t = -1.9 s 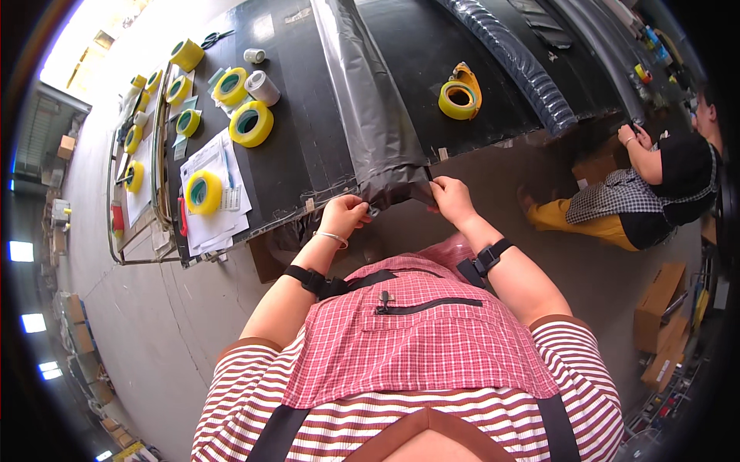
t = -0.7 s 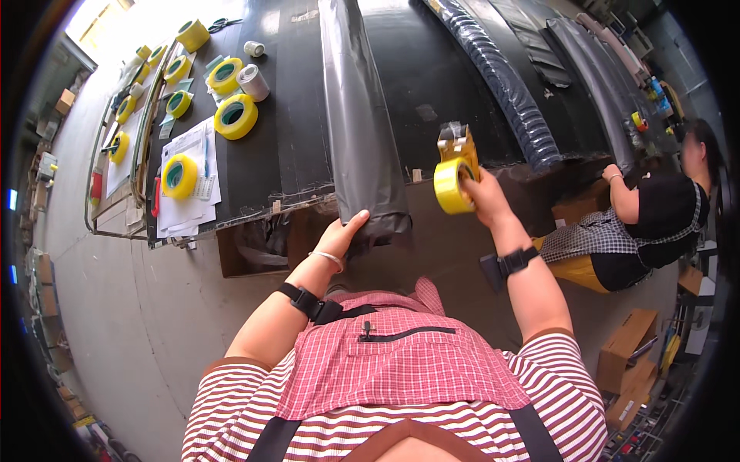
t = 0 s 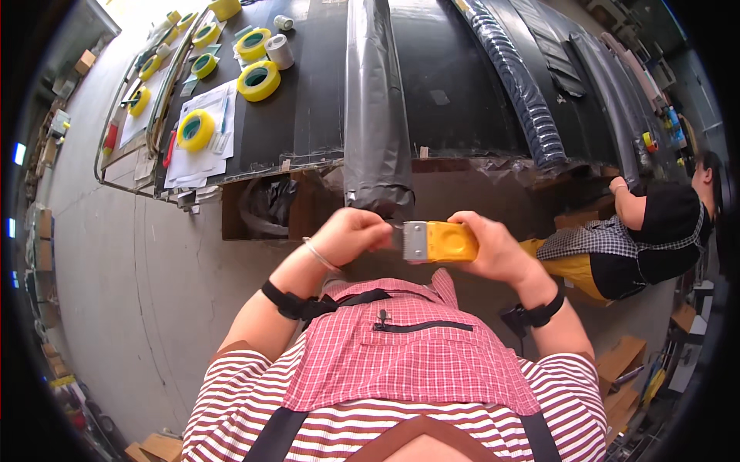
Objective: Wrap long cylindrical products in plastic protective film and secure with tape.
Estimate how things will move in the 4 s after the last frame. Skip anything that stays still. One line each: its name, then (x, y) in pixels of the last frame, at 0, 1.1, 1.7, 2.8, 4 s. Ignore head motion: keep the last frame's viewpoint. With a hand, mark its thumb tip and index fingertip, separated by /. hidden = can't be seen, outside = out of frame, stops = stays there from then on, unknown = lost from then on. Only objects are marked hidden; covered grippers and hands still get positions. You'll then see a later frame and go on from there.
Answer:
long roll wrapped in grey plastic film: (375, 98) (388, 92) (393, 87) (409, 88) (415, 93)
orange tape dispenser: (442, 241) hidden (384, 207) (495, 169) (496, 152)
yellowish packing tape roll: (439, 263) hidden hidden (506, 186) (505, 167)
left hand: (387, 230)/(385, 241) (388, 189)/(394, 199) (387, 167)/(433, 149) (410, 172)/(449, 155) (481, 174)/(478, 137)
right hand: (457, 258)/(454, 222) (412, 225)/(406, 219) (384, 204)/(392, 200) (530, 188)/(512, 167) (509, 164)/(488, 151)

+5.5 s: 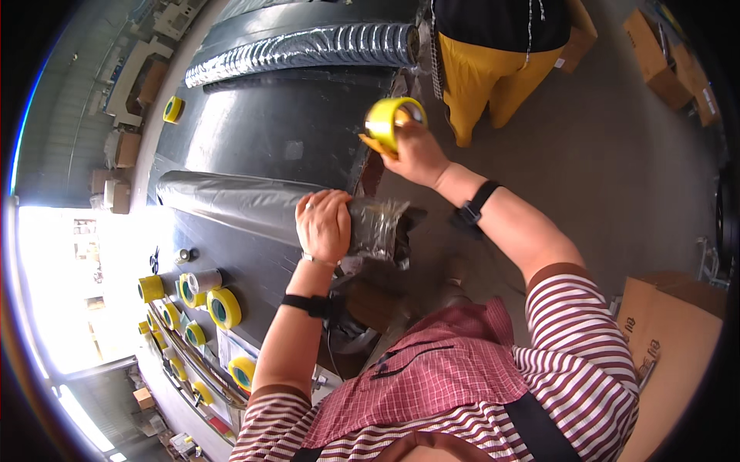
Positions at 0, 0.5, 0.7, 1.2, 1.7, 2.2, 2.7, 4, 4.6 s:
long roll wrapped in grey plastic film: (264, 206) (233, 202) stops
orange tape dispenser: (384, 136) (449, 150) (423, 173) (313, 218) (246, 323) (249, 341) (265, 324) (275, 330) (252, 326)
yellowish packing tape roll: (395, 121) (380, 159) (372, 180) (345, 251) (308, 364) (321, 386) (361, 381) (324, 374) (309, 374)
left hand: (342, 202)/(348, 197) (422, 226)/(415, 173) (429, 213)/(400, 161) (331, 262)/(318, 239) (284, 392)/(288, 323) (311, 415)/(289, 347) (324, 414)/(326, 338) (275, 364)/(273, 335) (258, 369)/(255, 325)
right hand: (384, 154)/(393, 136) (467, 113)/(451, 112) (455, 131)/(428, 132) (416, 253)/(407, 209) (320, 391)/(309, 313) (344, 420)/(318, 325) (379, 392)/(361, 321) (363, 376)/(349, 318) (310, 383)/(329, 310)

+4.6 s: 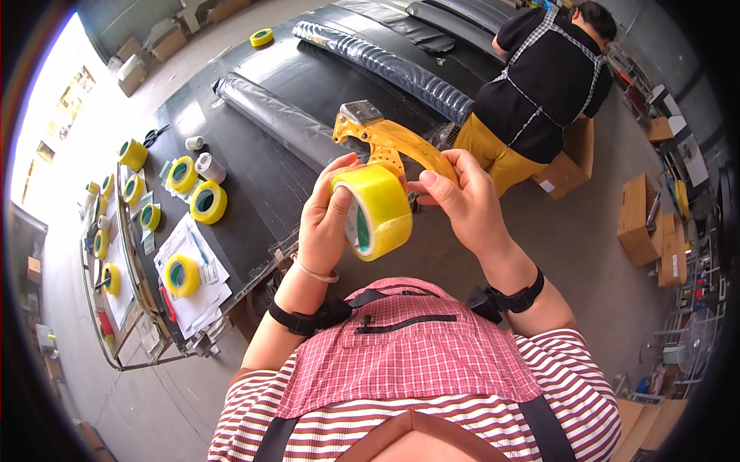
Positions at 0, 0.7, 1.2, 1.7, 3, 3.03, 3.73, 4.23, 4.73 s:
orange tape dispenser: (391, 146) (375, 164) (372, 156) (382, 169) (379, 176) (378, 173) (398, 149) (411, 137) (420, 130)
yellowish packing tape roll: (371, 211) (299, 228) (304, 261) (328, 261) (366, 225) (364, 223) (393, 198) (417, 186) (426, 178)
left hand: (347, 183)/(357, 162) (308, 198)/(344, 195) (317, 223)/(344, 167) (338, 214)/(354, 174) (350, 185)/(346, 186) (350, 184)/(344, 185) (376, 173)/(391, 167) (396, 180)/(402, 154) (391, 163)/(409, 153)
right hand: (427, 173)/(432, 163) (423, 158)/(419, 120) (413, 177)/(391, 174) (409, 202)/(393, 197) (413, 204)/(395, 186) (414, 206)/(394, 186) (427, 222)/(409, 175) (453, 189)/(428, 153) (480, 174)/(441, 155)

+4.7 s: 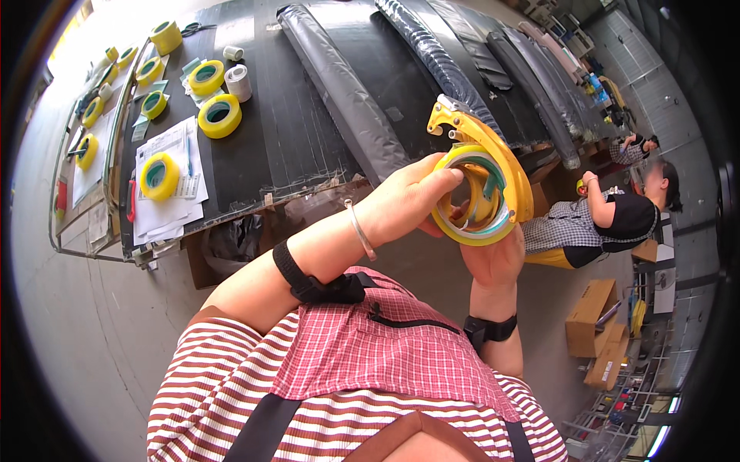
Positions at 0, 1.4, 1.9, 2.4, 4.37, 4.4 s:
orange tape dispenser: (486, 152) (461, 211) (460, 215) (451, 232) (458, 252) (454, 253)
yellowish packing tape roll: (473, 196) (439, 260) (431, 264) (426, 276) stops
left hand: (459, 169)/(466, 167) (424, 248)/(433, 212) (415, 245)/(423, 217) (409, 257)/(417, 240) (443, 262)/(443, 237) (439, 261)/(439, 238)
right hand: (518, 217)/(491, 183) (480, 240)/(470, 214) (487, 240)/(468, 224) (462, 273)/(460, 239) (446, 273)/(466, 238) (442, 273)/(462, 239)

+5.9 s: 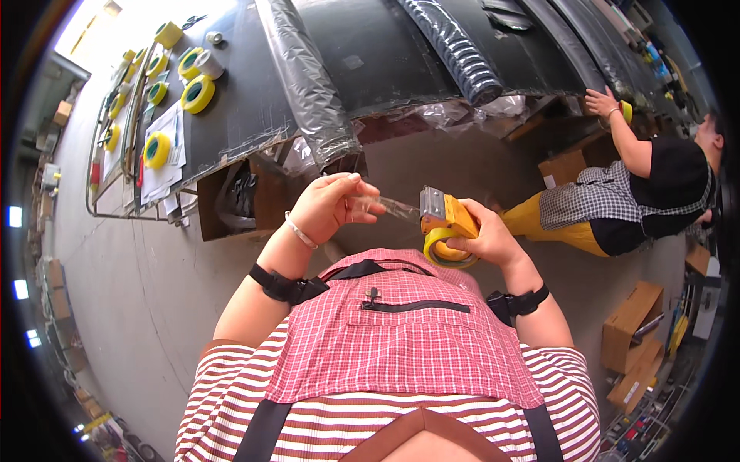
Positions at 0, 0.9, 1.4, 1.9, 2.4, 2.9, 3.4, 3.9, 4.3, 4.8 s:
long roll wrapped in grey plastic film: (303, 75) (303, 75) (303, 75) (303, 75) (297, 58) (299, 69) stops
orange tape dispenser: (449, 215) (417, 221) (399, 158) (383, 166) (399, 181) (418, 201) (421, 198) (366, 167) (395, 203) (390, 229)
yellowish packing tape roll: (449, 247) (429, 180) (420, 153) (419, 173) (418, 196) (416, 222) (442, 194) (418, 210) (398, 223) (392, 222)
left hand: (358, 175)/(372, 184) (327, 209)/(325, 208) (307, 150)/(308, 148) (323, 149)/(309, 112) (329, 125)/(319, 101) (346, 175)/(356, 193) (314, 177)/(311, 179) (314, 146)/(303, 147) (309, 159)/(301, 177) (325, 208)/(324, 210)
right hand: (447, 245)/(447, 210) (435, 244)/(427, 200) (410, 174)/(408, 144) (396, 178)/(399, 162) (368, 168)/(372, 154) (427, 229)/(425, 190) (425, 223)/(432, 185) (374, 184)/(383, 169) (397, 230)/(404, 196) (400, 257)/(403, 216)

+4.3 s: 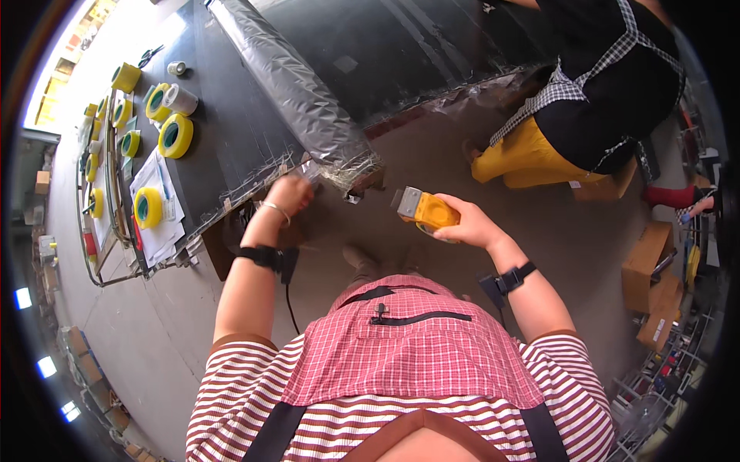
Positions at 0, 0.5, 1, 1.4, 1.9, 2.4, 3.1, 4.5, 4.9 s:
orange tape dispenser: (428, 210) (431, 240) (383, 174) (393, 205) (408, 245) (373, 173) (380, 243) (436, 210) (408, 181)
yellowish packing tape roll: (435, 230) (426, 229) (418, 227) (413, 227) hidden hidden hidden (425, 236) (406, 218)
left hand: (323, 181)/(318, 200) (361, 235)/(359, 237) (323, 161)/(311, 162) (308, 153)/(300, 176) (356, 234)/(356, 238) (328, 162)/(313, 161) (348, 226)/(350, 229) (319, 141)/(331, 152) (326, 161)/(350, 182)
right hand: (437, 238)/(433, 200) (445, 265)/(442, 224) (391, 191)/(397, 158) (403, 228)/(401, 200) (420, 269)/(417, 228) (376, 200)/(389, 177) (387, 272)/(388, 227) (428, 218)/(435, 205) (408, 216)/(413, 172)

